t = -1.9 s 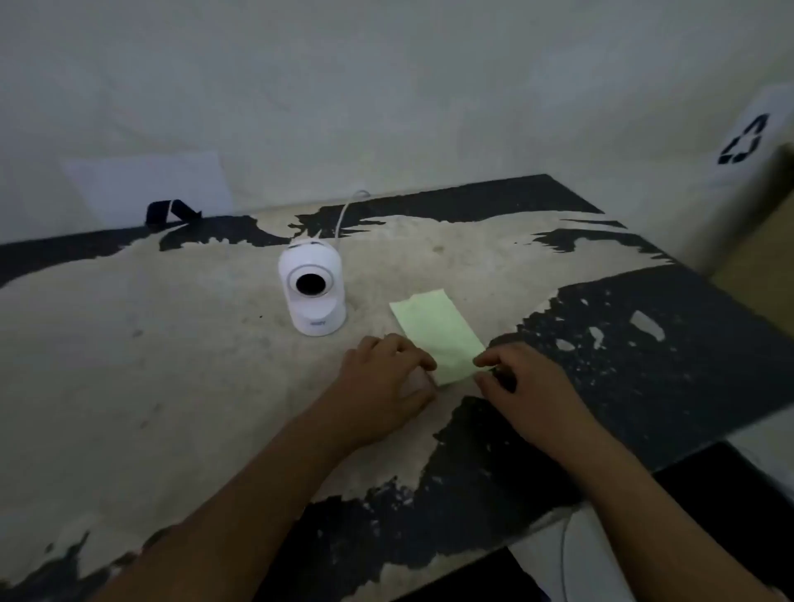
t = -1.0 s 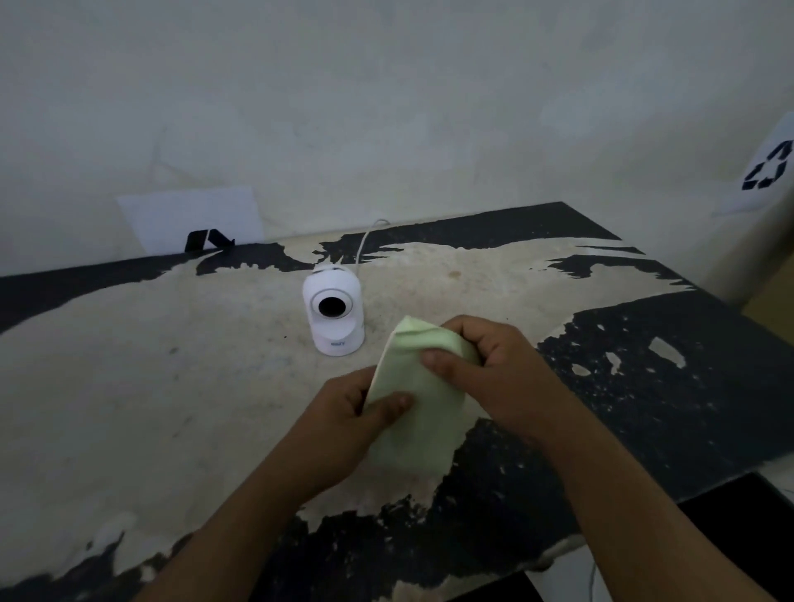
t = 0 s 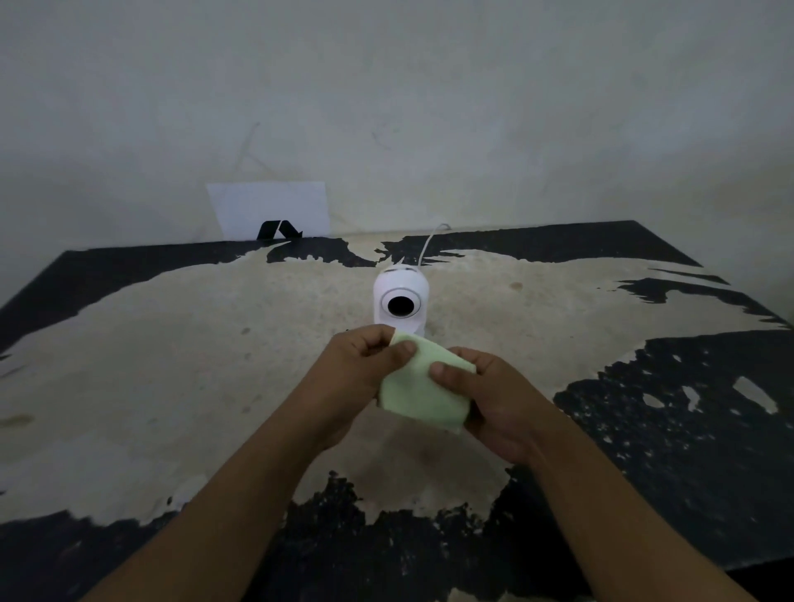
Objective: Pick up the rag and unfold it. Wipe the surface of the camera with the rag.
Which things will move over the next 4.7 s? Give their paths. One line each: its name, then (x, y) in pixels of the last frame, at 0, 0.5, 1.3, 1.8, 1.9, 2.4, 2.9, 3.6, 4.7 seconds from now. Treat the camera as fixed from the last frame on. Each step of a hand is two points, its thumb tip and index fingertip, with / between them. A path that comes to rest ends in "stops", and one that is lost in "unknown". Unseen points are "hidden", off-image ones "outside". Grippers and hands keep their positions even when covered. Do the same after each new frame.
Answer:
light green rag: (424, 382) (438, 311) (426, 301) (428, 316) (427, 294) (413, 348) (387, 350) (369, 314) (375, 315)
left hand: (402, 341)/(414, 349) (416, 349)/(373, 291) (406, 338)/(374, 299) (407, 340)/(374, 300) (406, 341)/(372, 300) (401, 339)/(373, 297) (376, 333)/(377, 344) (387, 316)/(385, 305) (394, 323)/(389, 299)
right hand: (432, 366)/(421, 364) (438, 305)/(432, 296) (418, 317)/(430, 278) (417, 324)/(426, 291) (422, 309)/(433, 272) (421, 345)/(408, 327) (395, 329)/(389, 323) (421, 283)/(413, 278) (419, 286)/(415, 282)

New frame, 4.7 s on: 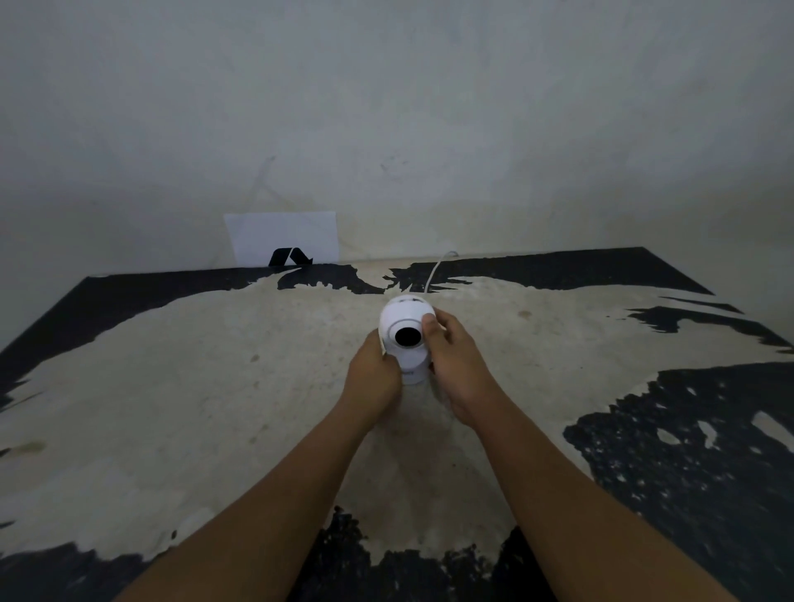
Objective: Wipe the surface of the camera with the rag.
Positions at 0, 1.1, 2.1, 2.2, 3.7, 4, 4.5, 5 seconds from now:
light green rag: (382, 344) (407, 341) (405, 305) (415, 313) (423, 318) (440, 380) (401, 378) (412, 377)
left hand: (401, 353)/(396, 328) (390, 324)/(402, 309) (426, 372)/(386, 328) (424, 367)/(385, 327) (421, 371)/(383, 329) (403, 368)/(380, 334) (382, 358)/(379, 365) (404, 349)/(379, 336)
right hand: (426, 316)/(422, 311) (410, 327)/(411, 311) (376, 301)/(392, 295) (386, 307)/(410, 291) (395, 327)/(414, 314) (444, 361)/(429, 351) (425, 317)/(423, 330) (412, 297)/(410, 295)

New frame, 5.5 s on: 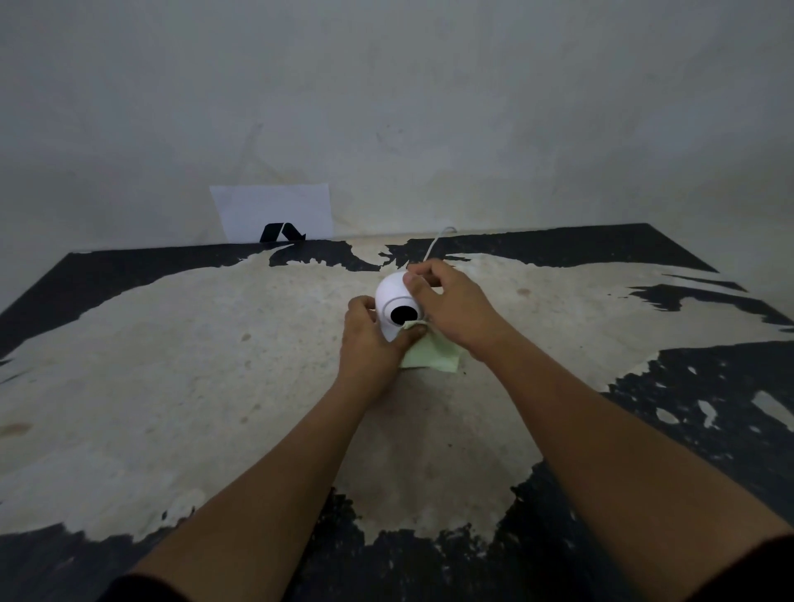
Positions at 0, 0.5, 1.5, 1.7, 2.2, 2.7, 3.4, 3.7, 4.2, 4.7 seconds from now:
light green rag: (429, 350) (425, 363) (428, 356) (400, 369) (419, 366) (387, 356) (426, 349) (377, 351) (423, 351) (404, 364)
left hand: (422, 328)/(381, 305) (425, 339)/(384, 306) (424, 331)/(379, 316) (388, 347)/(373, 343) (385, 307)/(398, 300) (385, 279)/(394, 273) stops
right hand: (410, 273)/(407, 271) (410, 274)/(407, 270) (409, 273)/(406, 271) (415, 272)/(407, 270) (424, 361)/(431, 365) (380, 349)/(418, 313) (417, 342)/(428, 321) (375, 345)/(427, 317) (413, 348)/(427, 320) (401, 358)/(425, 342)

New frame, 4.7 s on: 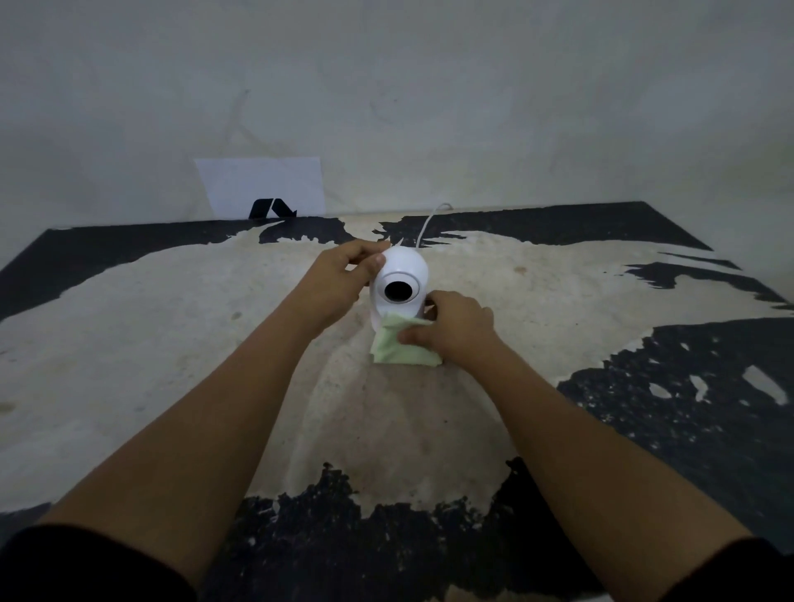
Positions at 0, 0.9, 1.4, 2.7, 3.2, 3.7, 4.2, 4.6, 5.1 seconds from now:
light green rag: (399, 341) (396, 296) (424, 300) (400, 291) (412, 323) (405, 294) (390, 274) (437, 207) (413, 229)
left hand: (380, 254)/(390, 246) (376, 285)/(375, 279) (424, 289)/(382, 262) (391, 274)/(378, 260) (412, 296)/(380, 262) (395, 280)/(380, 262) (382, 256)/(378, 259) (395, 240)/(377, 221) (392, 254)/(370, 231)
right hand: (397, 335)/(421, 319) (424, 245)/(413, 243) (415, 250)/(406, 254) (415, 247)/(406, 254) (415, 245)/(407, 255) (417, 245)/(407, 254) (413, 248)/(414, 230) (436, 213)/(448, 220) (418, 217)/(385, 264)

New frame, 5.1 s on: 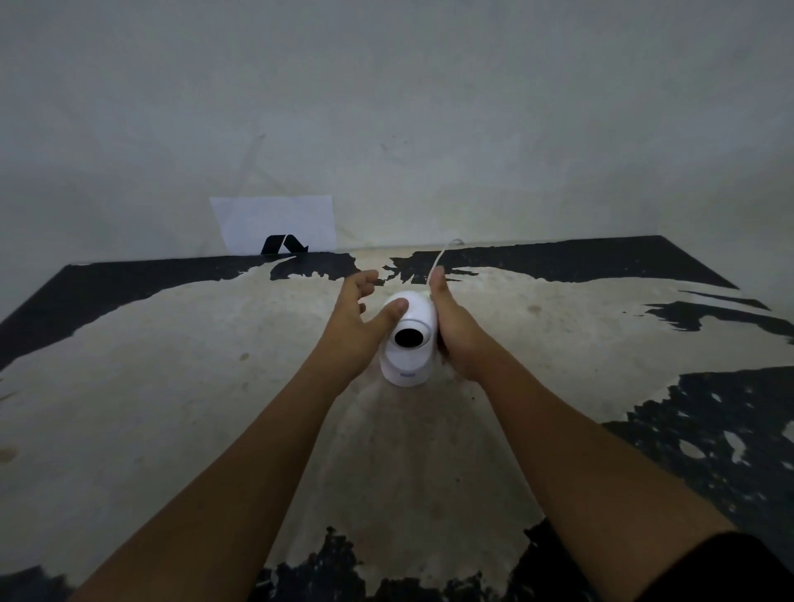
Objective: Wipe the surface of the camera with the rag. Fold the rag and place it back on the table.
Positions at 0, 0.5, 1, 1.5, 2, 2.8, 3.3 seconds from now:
light green rag: (423, 275) (398, 297) (409, 284) (374, 308) (372, 321) (420, 426) (553, 439)
left hand: (401, 300)/(379, 274) (403, 299)/(401, 258) (399, 272)/(418, 305) (381, 311)/(397, 333) (384, 334)/(389, 350) (407, 419)/(429, 429) (511, 447)/(525, 468)
right hand: (429, 264)/(395, 306) (441, 234)/(403, 249) (428, 294)/(441, 298) (427, 290)/(418, 318) (428, 291)/(416, 317) (416, 463)/(420, 422) (591, 386)/(572, 385)

